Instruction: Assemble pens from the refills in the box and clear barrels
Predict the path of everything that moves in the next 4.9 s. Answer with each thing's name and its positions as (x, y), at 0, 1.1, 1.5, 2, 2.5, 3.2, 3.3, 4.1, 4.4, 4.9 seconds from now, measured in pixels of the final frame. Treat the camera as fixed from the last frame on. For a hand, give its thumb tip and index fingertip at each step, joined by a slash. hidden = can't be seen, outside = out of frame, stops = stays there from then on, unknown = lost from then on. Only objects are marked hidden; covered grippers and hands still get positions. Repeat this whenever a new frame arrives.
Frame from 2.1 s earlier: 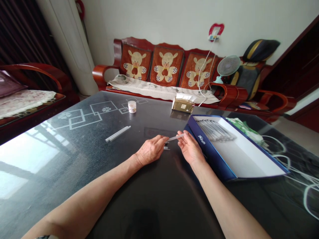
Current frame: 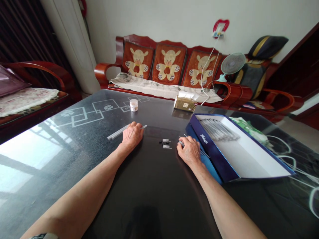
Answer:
translucent pen barrel: hidden hidden hidden (169, 135) (153, 128) (146, 139) (146, 139) (148, 137) stops
left hand: (143, 129)/(142, 129) (130, 130)/(134, 125) (130, 129)/(134, 125) (157, 128)/(160, 130) (156, 127)/(157, 130) (159, 138)/(159, 137) (160, 138)/(159, 138) (163, 140)/(163, 137) stops
right hand: (180, 144)/(179, 141) (215, 127)/(212, 124) (220, 131)/(218, 132) (168, 143)/(166, 143) (184, 140)/(182, 136) (188, 141)/(186, 139) (189, 140)/(187, 139) (168, 136)/(166, 138) (167, 136)/(166, 140) (166, 138)/(166, 137)

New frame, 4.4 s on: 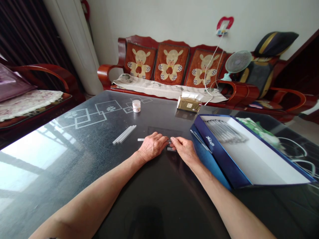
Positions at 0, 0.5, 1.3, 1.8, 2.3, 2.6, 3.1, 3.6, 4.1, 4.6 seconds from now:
translucent pen barrel: (152, 139) (152, 138) (151, 139) (152, 139) (152, 139) (152, 139) (150, 140) (150, 140) (151, 140) (145, 139)
right hand: (171, 138)/(170, 142) (170, 141)/(170, 139) (172, 137)/(171, 139) (173, 137)/(172, 140) (172, 138)/(171, 141) (171, 139)/(169, 138) (176, 143)/(175, 142) (171, 149)/(167, 146) (171, 141)/(169, 141) (181, 136)/(181, 130)

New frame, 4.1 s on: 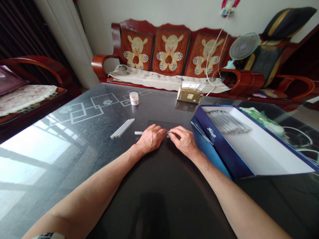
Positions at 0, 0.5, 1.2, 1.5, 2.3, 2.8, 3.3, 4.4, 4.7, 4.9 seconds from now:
translucent pen barrel: (150, 133) (143, 133) (162, 120) (179, 127) (172, 129) (170, 129) (172, 130) (135, 124) (134, 125) (125, 127)
left hand: (166, 135)/(166, 133) (163, 132)/(162, 131) (162, 130)/(168, 131) (173, 138)/(177, 139) (167, 133)/(166, 131) (167, 132)/(167, 130) (170, 131)/(169, 139) (136, 125)/(136, 125) (134, 125)/(132, 118) (131, 123)/(131, 118)
right hand: (170, 134)/(168, 133) (181, 128)/(181, 122) (192, 129)/(191, 124) (185, 120)/(183, 123) (180, 123)/(177, 122) (175, 126)/(174, 129) (183, 122)/(181, 121) (173, 139)/(170, 131) (173, 139)/(168, 132) (172, 136)/(166, 133)

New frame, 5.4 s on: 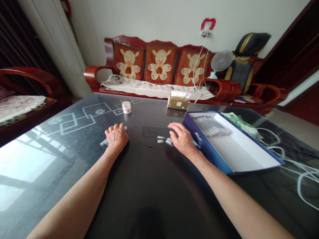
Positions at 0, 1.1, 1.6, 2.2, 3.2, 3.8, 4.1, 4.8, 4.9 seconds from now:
translucent pen barrel: hidden hidden (161, 134) (139, 136) (145, 138) (145, 138) (144, 139) (145, 137) (145, 137)
left hand: (124, 131)/(124, 125) (134, 130)/(138, 124) (152, 127)/(154, 130) (150, 129)/(150, 128) (160, 139)/(158, 137) stops

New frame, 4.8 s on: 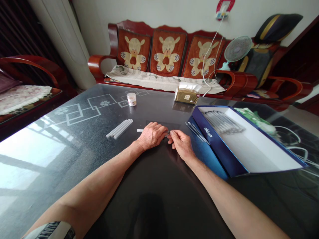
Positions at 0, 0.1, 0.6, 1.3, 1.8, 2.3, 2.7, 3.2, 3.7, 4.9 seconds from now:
translucent pen barrel: (152, 131) (152, 131) (151, 131) (152, 131) (149, 132) (150, 133) (147, 131) (148, 130) (149, 128) (173, 127)
left hand: (167, 134)/(166, 133) (168, 134)/(166, 132) (168, 134)/(166, 133) (167, 135)/(165, 133) (163, 134)/(164, 132) (164, 134)/(164, 134) (164, 132)/(164, 131) (165, 133)/(165, 130) (161, 130)/(165, 127) (171, 130)/(171, 136)
right hand: (171, 132)/(169, 134) (170, 133)/(169, 132) (168, 134)/(170, 130) (170, 131)/(168, 135) (170, 137)/(167, 136) (170, 137)/(167, 135) (178, 131)/(177, 131) (174, 134)/(170, 132) (190, 131)/(189, 131) (178, 123)/(175, 119)

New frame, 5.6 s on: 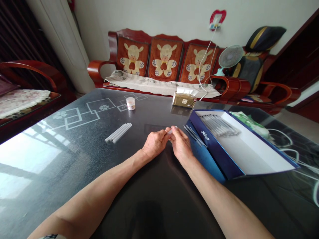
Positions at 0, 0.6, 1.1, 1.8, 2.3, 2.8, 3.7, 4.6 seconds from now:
translucent pen barrel: (168, 133) (150, 123) (138, 125) (122, 129) (124, 124) hidden hidden hidden
translucent pen barrel: hidden hidden hidden hidden hidden hidden (192, 113) (159, 132)
left hand: (170, 135)/(168, 139) (152, 125)/(151, 126) (139, 125)/(138, 126) (126, 131)/(124, 125) (127, 128)/(127, 122) (158, 127)/(157, 121) (160, 122)/(161, 121) (172, 133)/(172, 130)
right hand: (172, 126)/(172, 128) (167, 139)/(164, 138) (161, 145)/(158, 143) (162, 144)/(158, 140) (163, 138)/(159, 137) (188, 118)/(182, 116) (194, 117)/(191, 121) (176, 128)/(173, 131)

